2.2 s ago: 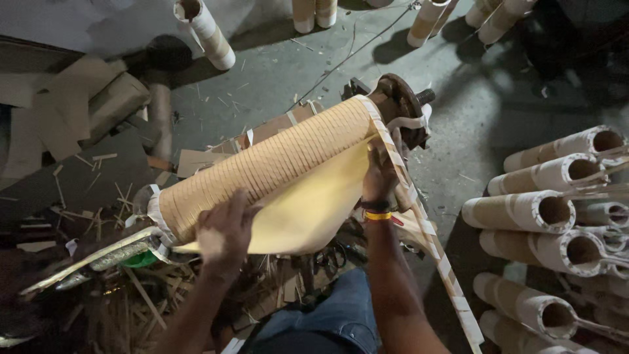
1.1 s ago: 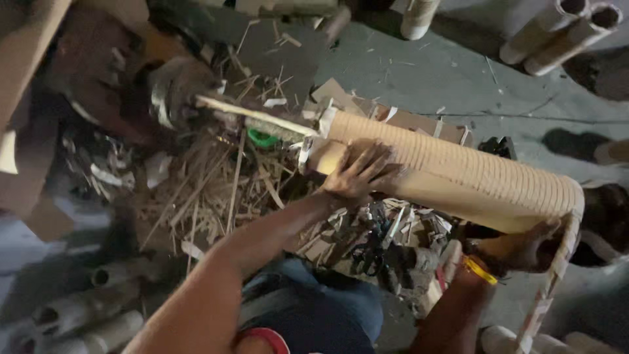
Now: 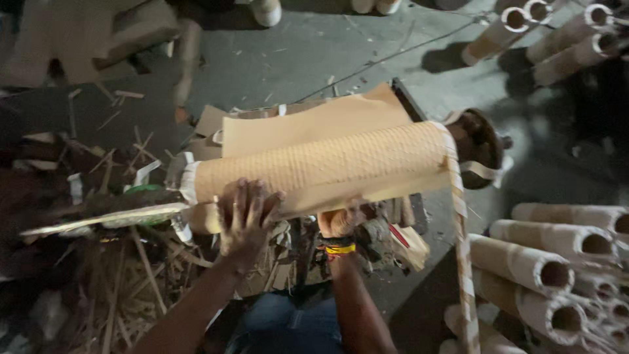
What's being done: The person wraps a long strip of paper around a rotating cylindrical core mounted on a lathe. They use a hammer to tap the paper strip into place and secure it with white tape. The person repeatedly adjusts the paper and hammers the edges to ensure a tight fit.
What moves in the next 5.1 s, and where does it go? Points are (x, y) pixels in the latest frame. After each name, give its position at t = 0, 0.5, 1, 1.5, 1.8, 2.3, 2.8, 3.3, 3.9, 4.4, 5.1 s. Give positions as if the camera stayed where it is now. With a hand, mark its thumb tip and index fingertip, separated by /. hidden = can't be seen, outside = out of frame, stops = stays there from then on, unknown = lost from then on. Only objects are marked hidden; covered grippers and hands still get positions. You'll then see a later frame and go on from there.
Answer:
tan paper sheet: (314, 133) (320, 130) (318, 137) (316, 167) (318, 162) (341, 165) (327, 164) (325, 166) (341, 163) (322, 167) (322, 167)
left hand: (277, 217)/(282, 190) (271, 123)/(262, 86) (284, 121)/(279, 127) (264, 153)/(258, 151) (258, 195)/(259, 194) (286, 199)/(278, 196) (279, 202)/(273, 204) (273, 198)/(268, 203) (314, 196)/(310, 131) (308, 214)/(302, 155) (342, 201)/(341, 139)
right hand: (353, 204)/(348, 184) (352, 214)/(347, 197) (350, 224)/(347, 210) (351, 208)/(354, 186) (355, 189)/(355, 170) (357, 183)/(350, 162) (357, 181)/(345, 173) (384, 183)/(359, 171) (363, 166)/(355, 162) (354, 167)/(342, 162) (403, 185)/(376, 157)

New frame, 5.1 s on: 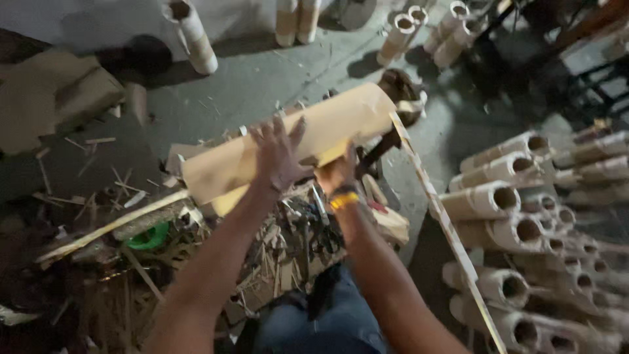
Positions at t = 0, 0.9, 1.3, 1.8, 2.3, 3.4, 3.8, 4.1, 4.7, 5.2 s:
tan paper sheet: (293, 143) (287, 146) (276, 143) (274, 144) (282, 144) (276, 148) (278, 151) (270, 150) (272, 151) (266, 154)
long strip wrapped in white tape: (439, 206) (410, 194) (394, 203) (404, 197) (411, 199) (408, 198) (404, 213) (402, 218) (396, 206) (396, 200)
left hand: (317, 165)/(301, 115) (304, 171)/(278, 134) (284, 177)/(261, 137) (286, 170)/(251, 132) (292, 166)/(263, 128) (271, 140)/(239, 132) (275, 140)/(241, 132) (268, 142)/(236, 132) (270, 133)/(240, 135) (262, 137)/(231, 136)
right hand: (357, 134)/(331, 125) (434, 237)/(420, 243) (419, 259)/(410, 268) (429, 252)/(421, 264) (430, 248)/(424, 261) (404, 173)/(396, 185) (380, 130)/(373, 143) (377, 134)/(367, 148) (373, 122)/(367, 138) (372, 122)/(367, 137)

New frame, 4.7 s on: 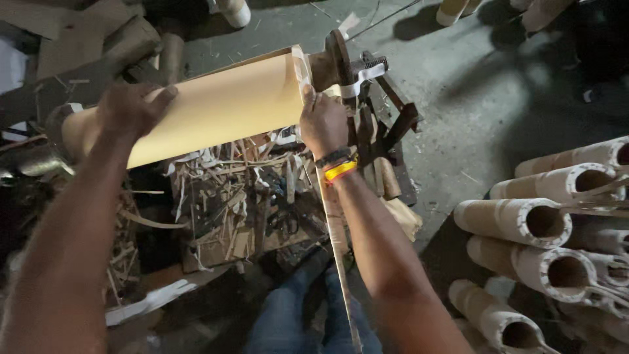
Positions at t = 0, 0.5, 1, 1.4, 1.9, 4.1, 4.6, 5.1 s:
long strip wrapped in white tape: (324, 197) (326, 188) (323, 192) (321, 193) (331, 200) (339, 210) stops
left hand: (180, 85)/(163, 86) (179, 90)/(157, 86) (180, 80)/(164, 93) (186, 73)/(164, 75) (190, 82)/(167, 84) unknown
right hand: (308, 86)/(311, 107) (308, 87)/(311, 105) (305, 79)/(309, 101) (303, 102)/(315, 120) (315, 118)/(325, 145) (261, 221)/(271, 220) (261, 221)/(275, 207) (216, 212)/(216, 201)

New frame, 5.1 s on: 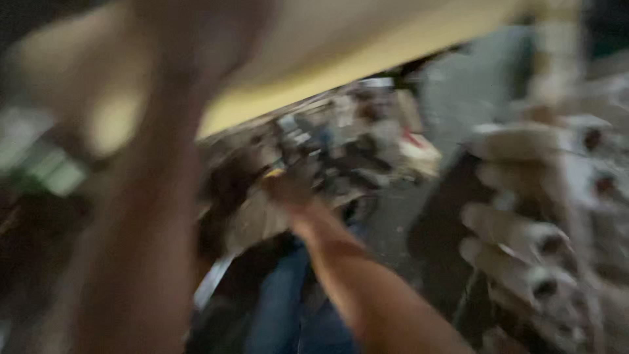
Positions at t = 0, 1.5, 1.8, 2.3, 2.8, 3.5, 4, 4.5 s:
tan paper sheet: hidden (294, 15) (293, 19) (293, 21) (292, 21) (296, 19) (298, 28) (299, 17)
dark metal cutting snips: hidden (479, 144) (493, 144) (506, 134) (467, 139) (484, 136) (508, 126) (470, 147)
right hand: (244, 177)/(237, 162) (500, 155)/(490, 140) (503, 152)/(483, 141) (470, 140)/(474, 149) (479, 152)/(469, 147) (471, 158)/(463, 154) (456, 140)/(461, 144) (416, 188)/(427, 182)

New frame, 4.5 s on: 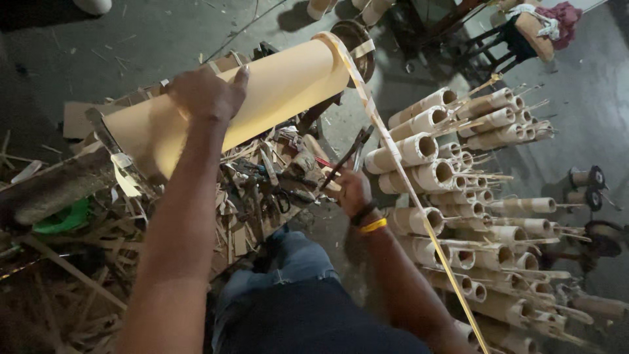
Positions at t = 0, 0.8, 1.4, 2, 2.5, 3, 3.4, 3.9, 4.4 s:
tan paper sheet: (244, 100) (240, 102) (241, 102) (228, 110) (230, 101) (215, 107) (202, 111) (183, 106) (168, 109)
long strip wrapped in white tape: (392, 148) (392, 148) (392, 148) (392, 148) (364, 112) (357, 125) (352, 123) (353, 121) (368, 115)
dark metal cutting snips: (350, 155) (349, 131) (347, 138) (270, 190) hidden hidden hidden hidden hidden
left hand: (247, 72)/(207, 89) (245, 72)/(207, 97) (246, 71)/(205, 92) (240, 79)/(196, 94) (238, 72)/(196, 86) (226, 78)/(181, 99) (223, 75)/(176, 96) (215, 72)/(171, 82) (203, 72)/(167, 87)
right hand: (330, 185)/(334, 180) (333, 144)/(331, 141) (334, 157)/(328, 153) (257, 189)/(264, 183) (361, 98)/(365, 111) (352, 104)/(352, 113) (344, 114)/(342, 133) (338, 124)/(330, 120) (349, 115)/(343, 129)

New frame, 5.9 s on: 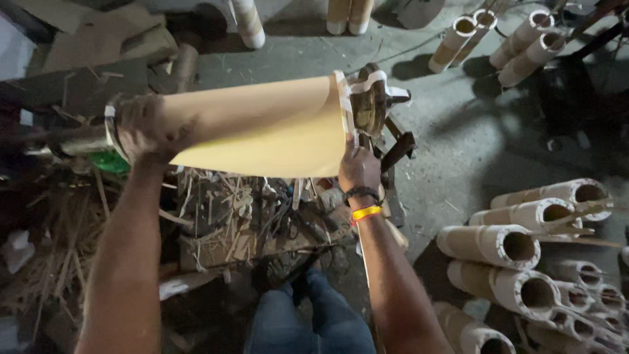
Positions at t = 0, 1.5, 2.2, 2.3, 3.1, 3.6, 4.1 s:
long strip wrapped in white tape: (351, 148) (353, 126) (380, 144) (369, 140) (333, 122) (331, 126) (332, 120)
metal-handled hammer: hidden hidden (259, 210) (261, 209) (271, 55) (288, 56) (327, 68)
right hand: (347, 136)/(350, 160) (349, 127)/(352, 145) (377, 154)/(381, 126) (367, 155)/(372, 125) (333, 124)/(333, 146) (330, 123)/(330, 144) (329, 122)/(331, 141)

